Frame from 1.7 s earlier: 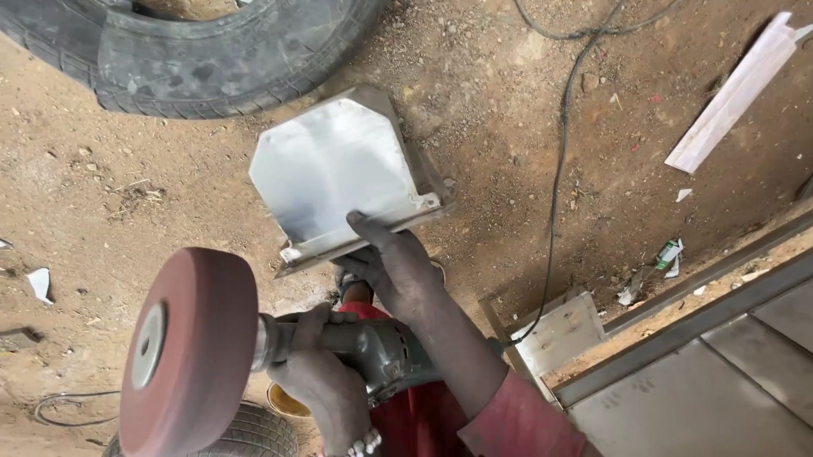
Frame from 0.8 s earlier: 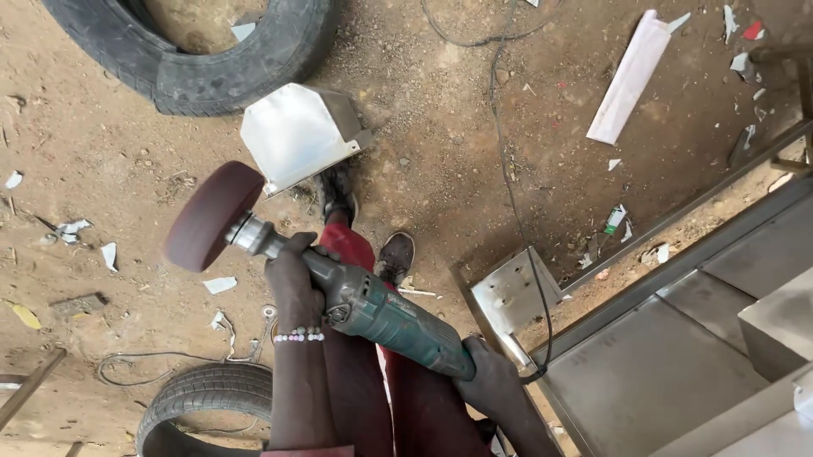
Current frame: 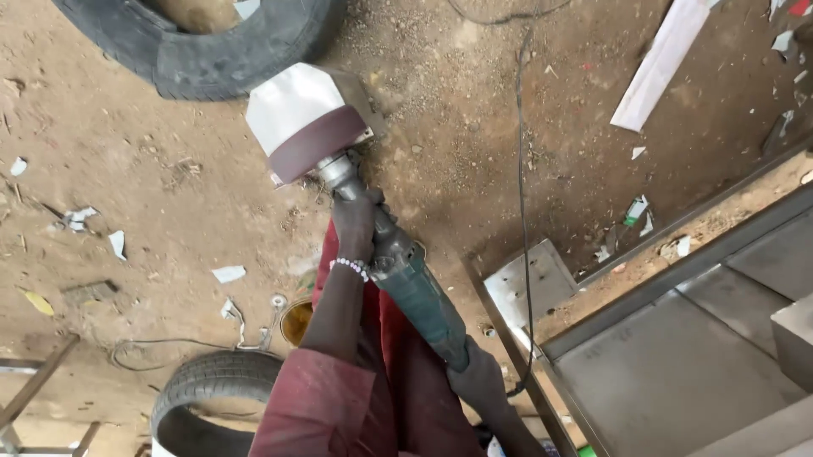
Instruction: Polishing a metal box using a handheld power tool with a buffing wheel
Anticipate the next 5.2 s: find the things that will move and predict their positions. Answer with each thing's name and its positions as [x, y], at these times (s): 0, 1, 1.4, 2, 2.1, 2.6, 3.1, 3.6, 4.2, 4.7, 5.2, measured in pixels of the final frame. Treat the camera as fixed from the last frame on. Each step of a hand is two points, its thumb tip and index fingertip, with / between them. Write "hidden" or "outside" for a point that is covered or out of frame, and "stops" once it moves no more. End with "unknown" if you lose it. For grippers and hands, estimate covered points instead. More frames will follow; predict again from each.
teal power polisher with maroon buffing wheel: [389, 248] [377, 249] [370, 249] [324, 275] [328, 272] [349, 261] [362, 252] [379, 248] [373, 250] [382, 247] [337, 258]
left hand: [379, 202]/[374, 203] [378, 199]/[369, 200] [372, 201]/[364, 201] [310, 229]/[305, 232] [316, 226]/[310, 229] [349, 207]/[343, 214] [362, 200]/[357, 209] [376, 196]/[366, 200] [374, 201]/[362, 194] [374, 195]/[366, 195] [332, 207]/[327, 210]
right hand: [448, 368]/[459, 352] [429, 359]/[437, 342] [431, 360]/[439, 342] [422, 358]/[425, 348] [425, 361]/[427, 349] [427, 370]/[435, 358] [431, 369]/[439, 351] [438, 371]/[447, 346] [433, 371]/[447, 346] [439, 367]/[454, 340] [425, 366]/[432, 354]

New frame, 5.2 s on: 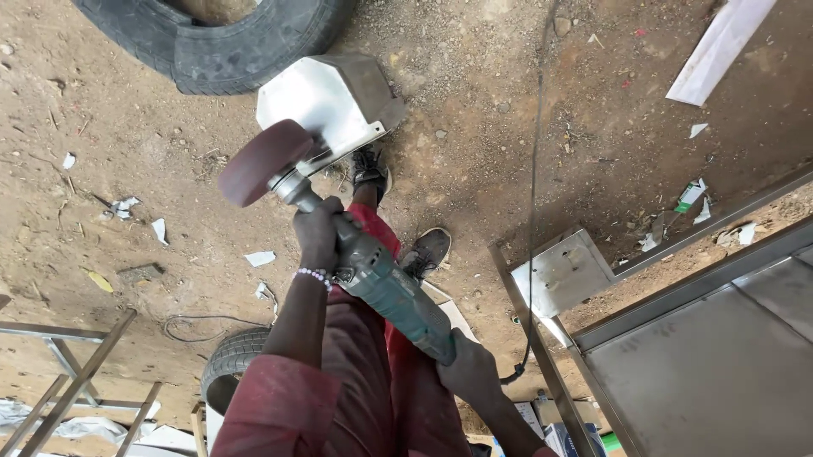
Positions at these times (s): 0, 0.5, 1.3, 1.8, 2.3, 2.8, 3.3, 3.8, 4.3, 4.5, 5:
teal power polisher with maroon buffing wheel: [356, 251] [395, 242] [374, 239] [412, 223] [356, 233] [342, 235] [401, 209] [361, 214] [321, 219] [348, 202] [366, 231]
left hand: [348, 202]/[342, 205] [387, 192]/[378, 190] [366, 189]/[358, 191] [393, 169]/[378, 167] [345, 186]/[341, 189] [336, 184]/[332, 183] [379, 148]/[374, 149] [346, 155]/[340, 159] [307, 159]/[305, 164] [334, 139]/[331, 144] [367, 180]/[355, 177]
right hand: [446, 359]/[453, 347] [461, 360]/[474, 338] [454, 354]/[471, 328] [466, 351]/[485, 321] [445, 355]/[455, 332] [438, 351]/[449, 331] [456, 344]/[478, 314] [438, 344]/[450, 318] [422, 336]/[431, 319] [433, 335]/[446, 309] [485, 296]/[472, 276]

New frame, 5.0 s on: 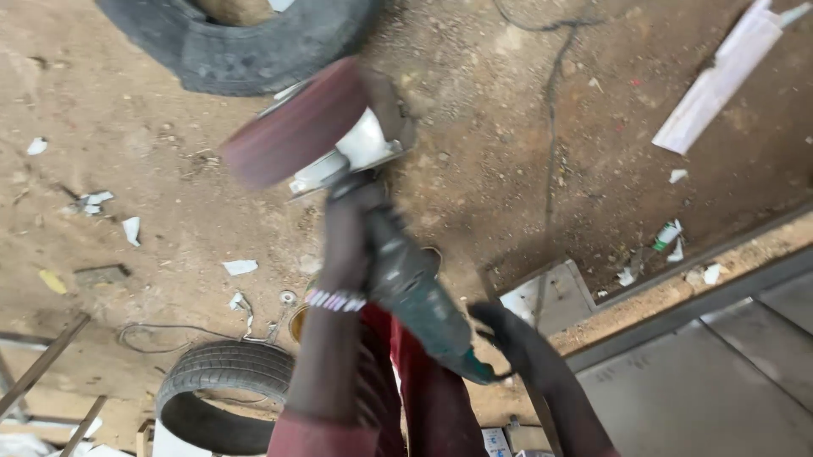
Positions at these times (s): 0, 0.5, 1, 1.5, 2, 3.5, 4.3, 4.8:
teal power polisher with maroon buffing wheel: [391, 254] [316, 276] [300, 290] [315, 288] [327, 286] [398, 217] [361, 201] [354, 223]
faceted stainless steel box: [363, 133] [344, 115] [338, 85] [333, 111] [339, 111] [357, 114] [357, 114] [341, 107]
left hand: [398, 203]/[385, 198] [295, 255]/[291, 254] [276, 261]/[273, 264] [300, 261]/[293, 265] [310, 263]/[298, 267] [392, 150]/[380, 150] [356, 141]/[344, 144] [335, 190]/[320, 194]
right hand: [491, 324]/[475, 302] [408, 119]/[393, 121] [365, 143]/[370, 143] [332, 149]/[335, 148] [339, 161]/[346, 157] [471, 371]/[492, 346] [467, 226]/[474, 214] [381, 134]/[384, 135]

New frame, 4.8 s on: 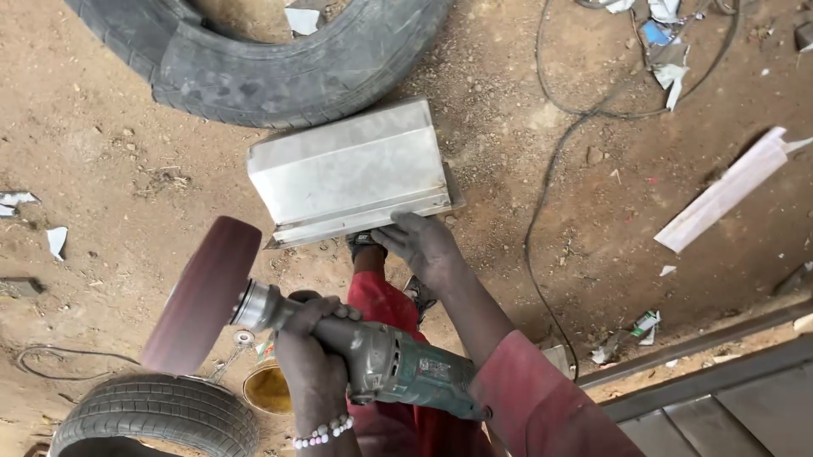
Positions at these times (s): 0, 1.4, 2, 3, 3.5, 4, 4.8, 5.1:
teal power polisher with maroon buffing wheel: [356, 348] [450, 313] [385, 298] [435, 301] [406, 308] [402, 288] [451, 278] [332, 303]
faceted stainless steel box: [351, 173] [368, 191] stops
left hand: [338, 302]/[317, 302] [460, 247]/[449, 246] [389, 237]/[376, 233] [453, 240]/[444, 234] [403, 240]/[396, 239] [401, 226]/[393, 226] [459, 217]/[453, 212] [337, 269]/[334, 248]
right hand: [393, 218]/[395, 216] outside/[544, 418] outside/[469, 437] outside/[510, 445] outside/[494, 436] [468, 442]/[486, 409] [487, 437]/[513, 420] [451, 443]/[455, 421]

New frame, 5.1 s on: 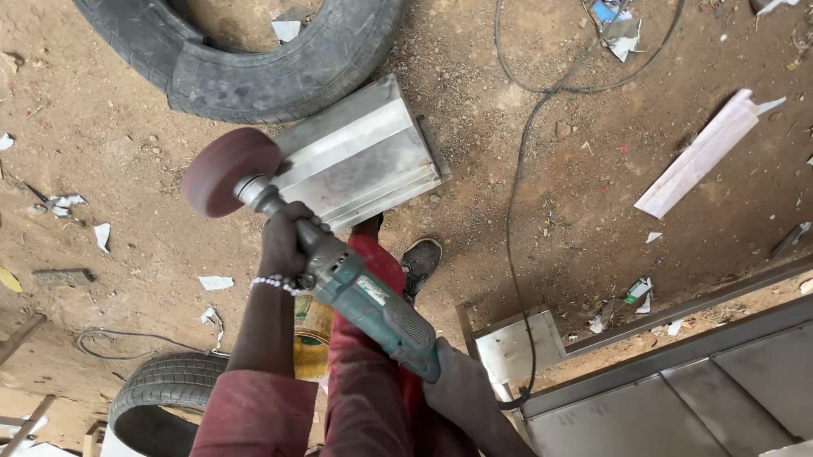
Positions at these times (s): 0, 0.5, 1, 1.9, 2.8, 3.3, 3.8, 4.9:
teal power polisher with maroon buffing wheel: [329, 260] [448, 232] [338, 265] [324, 268] [331, 278] [433, 252] [375, 266] [478, 242]
left hand: [331, 230]/[327, 213] [445, 170]/[437, 168] [326, 216]/[318, 217] [312, 221]/[304, 221] [321, 235]/[314, 235] [421, 193]/[415, 190] [355, 210]/[348, 211] [473, 175]/[463, 172]
right hand: [438, 379]/[442, 361] [483, 377]/[505, 359] [445, 379]/[452, 362] [439, 368]/[443, 353] [446, 379]/[453, 364] [491, 384]/[514, 360] [465, 385]/[475, 361] [516, 392]/[539, 369]

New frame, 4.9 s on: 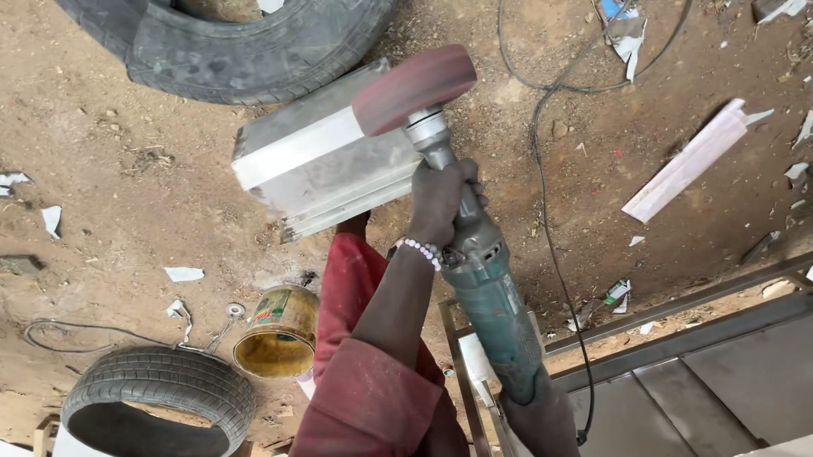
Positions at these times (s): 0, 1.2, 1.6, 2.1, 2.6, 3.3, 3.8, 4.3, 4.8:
teal power polisher with maroon buffing wheel: [471, 244] [426, 235] [294, 269] [446, 232] [312, 276] [354, 274] [326, 267] [400, 271] [362, 281]
left hand: [474, 175]/[463, 171] [429, 164]/[420, 156] [285, 213]/[277, 213] [435, 161]/[426, 159] [304, 222]/[297, 222] [343, 214]/[337, 214] [303, 214]/[296, 215] [388, 205]/[382, 202] [353, 216]/[351, 215]
right hand: [502, 394]/[525, 371] [461, 395]/[499, 365] [413, 399]/[421, 370] [481, 393]/[516, 361] [423, 403]/[433, 375] [449, 395]/[461, 366] [434, 382]/[444, 357] [460, 413]/[481, 377] [449, 403]/[470, 372]

